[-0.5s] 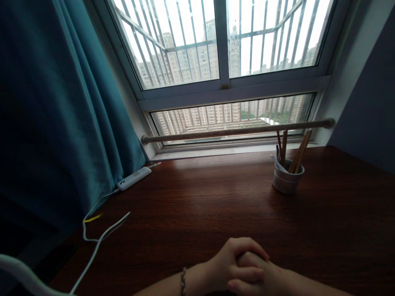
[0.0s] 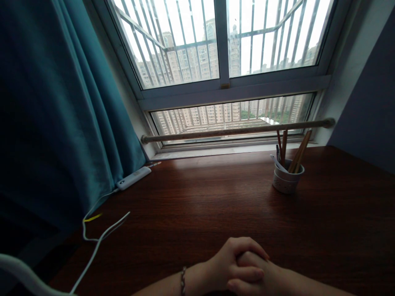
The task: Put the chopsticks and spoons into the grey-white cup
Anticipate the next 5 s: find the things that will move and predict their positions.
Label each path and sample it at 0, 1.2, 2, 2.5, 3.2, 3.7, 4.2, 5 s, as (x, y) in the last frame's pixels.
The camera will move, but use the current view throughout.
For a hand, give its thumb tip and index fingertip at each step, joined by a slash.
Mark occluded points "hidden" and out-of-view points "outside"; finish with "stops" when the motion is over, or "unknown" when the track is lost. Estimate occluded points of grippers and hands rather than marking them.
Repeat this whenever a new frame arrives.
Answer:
left hand: (266, 279)/(269, 262) (266, 280)/(269, 261) (264, 280)/(268, 261) (266, 281)/(269, 262) (265, 279)/(269, 262) (265, 280)/(269, 261) (265, 279)/(268, 260) (264, 280)/(270, 253)
right hand: (235, 289)/(236, 280) (236, 287)/(234, 279) (235, 291)/(235, 279) (236, 289)/(236, 278) (236, 291)/(235, 278) (234, 289)/(234, 283) (236, 288)/(235, 278) (234, 289)/(234, 292)

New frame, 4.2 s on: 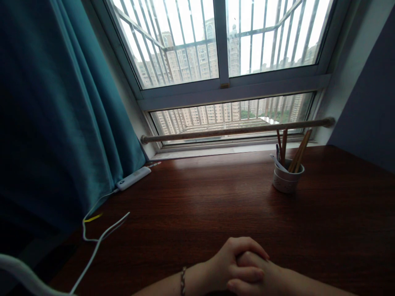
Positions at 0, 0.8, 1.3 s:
right hand: (236, 288)/(236, 278) (234, 289)/(234, 292) (236, 289)/(237, 280)

